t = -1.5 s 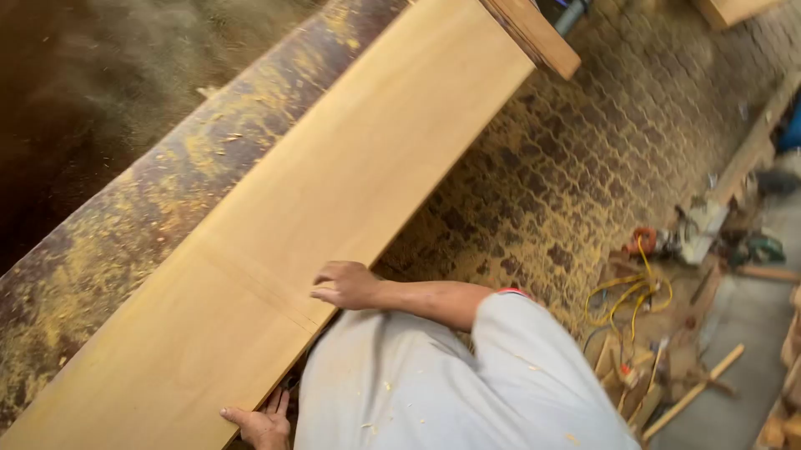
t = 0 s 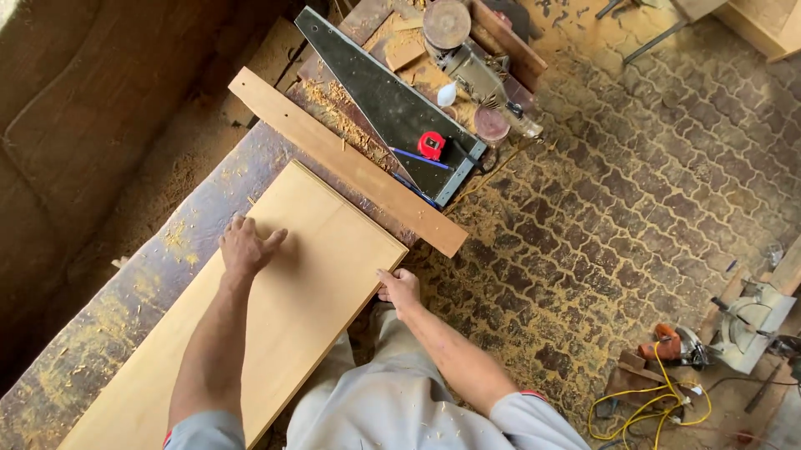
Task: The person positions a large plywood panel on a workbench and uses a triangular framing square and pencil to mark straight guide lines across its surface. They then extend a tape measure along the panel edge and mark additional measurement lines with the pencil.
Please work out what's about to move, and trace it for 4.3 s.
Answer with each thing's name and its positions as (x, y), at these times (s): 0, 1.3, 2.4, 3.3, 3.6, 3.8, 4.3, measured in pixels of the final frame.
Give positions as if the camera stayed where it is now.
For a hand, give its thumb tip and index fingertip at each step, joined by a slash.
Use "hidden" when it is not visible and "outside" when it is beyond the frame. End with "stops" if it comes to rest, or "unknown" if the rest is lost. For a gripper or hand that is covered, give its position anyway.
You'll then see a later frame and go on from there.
large plywood panel: (225, 344) (227, 355) (219, 342) (265, 274) stops
long wooden strip: (348, 162) (259, 173) (388, 294) (396, 294) stops
purple-blue pencil: (421, 159) (421, 159) (421, 159) (397, 152) (397, 152) (390, 154) (408, 159)
left hand: (284, 234)/(254, 230) (268, 218)/(247, 233) (305, 374)/(279, 362) (409, 326)/(388, 324) (452, 255)/(433, 251) (462, 241)/(445, 242) (456, 251)/(441, 256)
right hand: (378, 269)/(385, 277) (388, 325)/(412, 286) (393, 305)/(400, 270) (406, 158)/(412, 148) (407, 157)/(403, 146) (405, 157)/(403, 148) (408, 161)/(411, 150)

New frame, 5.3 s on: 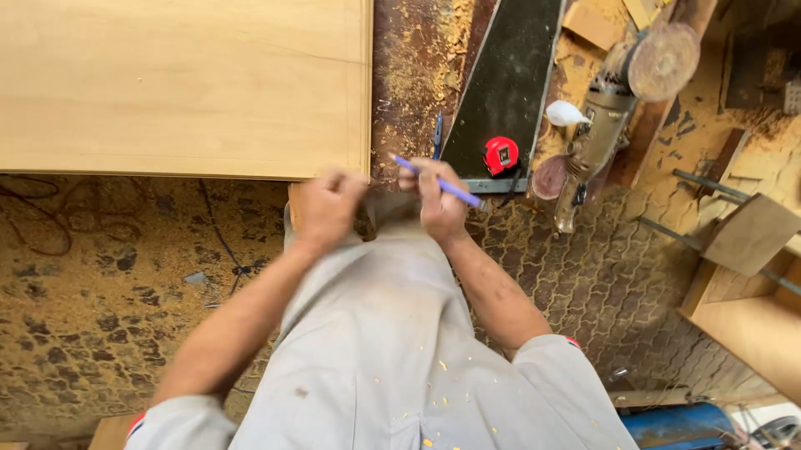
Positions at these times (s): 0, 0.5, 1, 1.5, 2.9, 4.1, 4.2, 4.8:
black triangular framing square: (507, 87) (507, 87) (507, 87) (507, 87) (460, 108) (295, 85) (301, 82) (308, 89)
purple-blue pencil: (436, 181) (398, 100) (390, 91) (440, 144) (444, 248) (351, 219) (349, 204) (352, 201)
left hand: (361, 178)/(356, 186) (194, 88)/(184, 111) (201, 87)/(184, 109) (198, 88)/(188, 114) (402, 177)/(397, 183) (273, 204)/(255, 183) (278, 197)/(260, 177) (276, 200)/(264, 184)
right hand: (416, 177)/(413, 165) (367, 83)/(366, 78) (360, 80)/(359, 80) (426, 121)/(423, 105) (429, 221)/(432, 210) (339, 197)/(346, 194) (340, 192)/(348, 189) (348, 190)/(355, 184)

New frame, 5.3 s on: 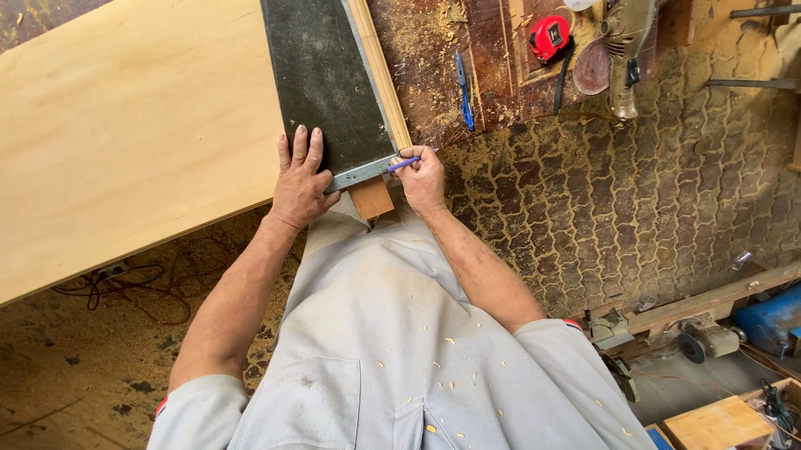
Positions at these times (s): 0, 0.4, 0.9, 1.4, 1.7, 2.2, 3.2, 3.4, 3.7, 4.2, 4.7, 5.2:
black triangular framing square: (323, 87) (324, 74) (325, 78) (321, 61) (321, 57) (323, 66) (43, 176) (24, 219) (48, 196) (268, 141) (301, 35) (309, 33)
purple-blue pencil: (402, 164) (459, 152) (435, 74) (397, 9) outside (437, 144) (375, 263) (364, 275) (380, 269) (437, 188) (418, 184) (417, 183)
left hand: (337, 197)/(321, 185) (337, 196)/(321, 185) (344, 194)/(325, 181) (362, 182)/(331, 176) (362, 182)/(332, 175) (362, 183)/(332, 175) (122, 271)/(116, 280) (115, 280)/(125, 287) (100, 303)/(99, 318) (169, 103)/(149, 109) outside outside
right hand: (393, 160)/(401, 155) (444, 145)/(437, 137) (417, 51)/(408, 44) outside outside (417, 143)/(425, 157) (354, 259)/(346, 252) (346, 269)/(346, 257) (362, 255)/(359, 246) (419, 184)/(427, 172) (400, 174)/(408, 168) (401, 171)/(406, 167)

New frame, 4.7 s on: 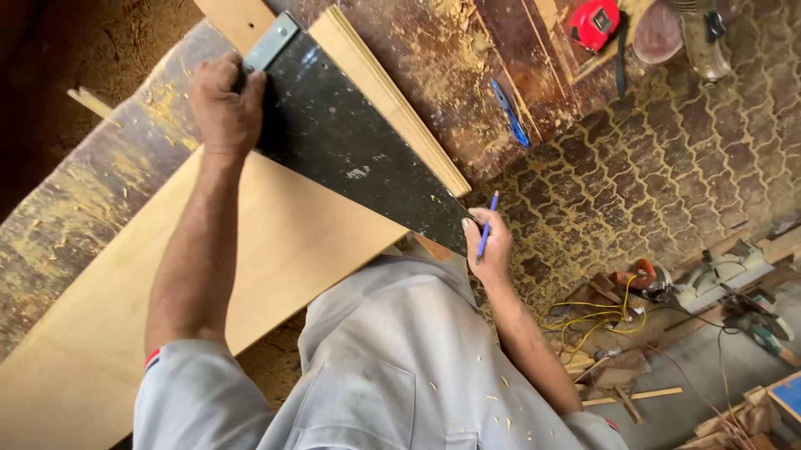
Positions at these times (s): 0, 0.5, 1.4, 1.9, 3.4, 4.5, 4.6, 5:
black triangular framing square: (344, 138) (350, 132) (350, 133) (353, 133) (337, 185) (306, 444) outside (229, 444)
purple-blue pencil: (487, 226) (485, 224) (476, 215) (504, 185) (498, 253) (312, 414) (290, 425) (141, 373)
left hand: (259, 79)/(245, 72) (275, 70)/(265, 64) (266, 78)/(256, 88) (296, 81)/(264, 90) (256, 139)/(238, 150) outside outside outside
right hand: (466, 221)/(472, 213) (466, 216)/(469, 209) (460, 209)/(462, 201) (491, 167)/(483, 154) (477, 259)/(485, 253) (305, 421)/(304, 409) (279, 429)/(275, 417) (121, 378)/(126, 372)

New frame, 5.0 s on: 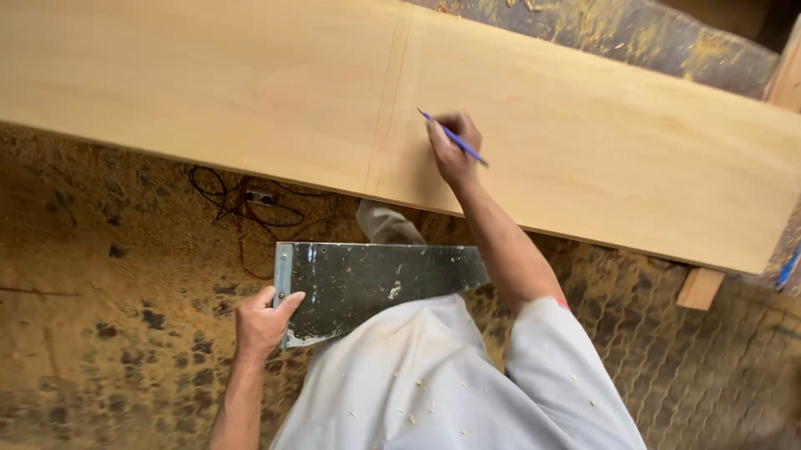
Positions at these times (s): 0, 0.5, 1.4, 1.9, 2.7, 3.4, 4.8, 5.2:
black triangular framing square: (363, 285) (290, 206) (319, 86) (333, 9) (354, 79) (354, 81) (354, 82) (356, 87)
purple-blue pencil: (453, 138) (421, 100) (426, 192) (359, 258) (366, 238) (370, 228) (429, 21) (424, 29)
left hand: (301, 297)/(291, 303) (269, 238)/(248, 251) (293, 32)/(278, 21) outside outside outside (359, 34)/(344, 6) (358, 40)/(341, 11)
right hand: (431, 121)/(434, 121) (405, 83)/(404, 78) (425, 171)/(428, 159) (348, 239)/(371, 237) (361, 219)/(371, 219) (370, 210)/(374, 206) (421, 6)/outside (415, 13)/(417, 4)

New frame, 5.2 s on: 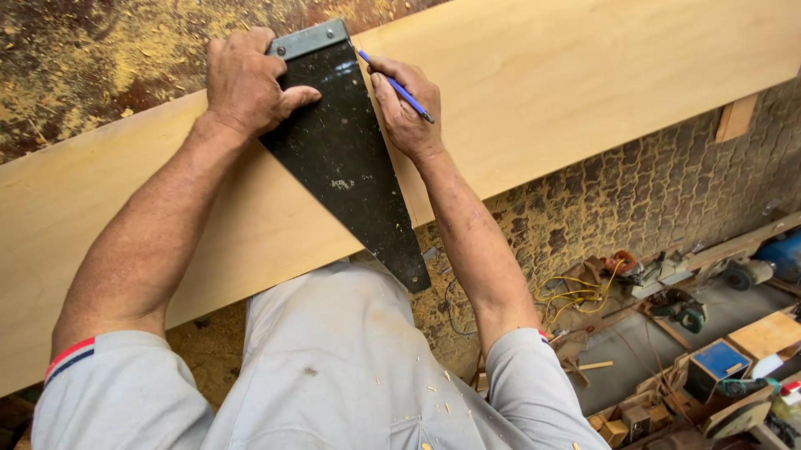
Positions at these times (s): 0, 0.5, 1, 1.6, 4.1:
black triangular framing square: (344, 150) (337, 153) (338, 323) (344, 366) outside
purple-blue pencil: (397, 86) (461, 274) (455, 301) (442, 319) outside
left hand: (318, 104)/(279, 81) (308, 95)/(267, 78) (265, 328)/(254, 334) (292, 394)/(295, 387) outside
right hand: (379, 76)/(374, 62) (450, 265)/(444, 257) (445, 305)/(443, 293) (424, 328)/(425, 316) outside

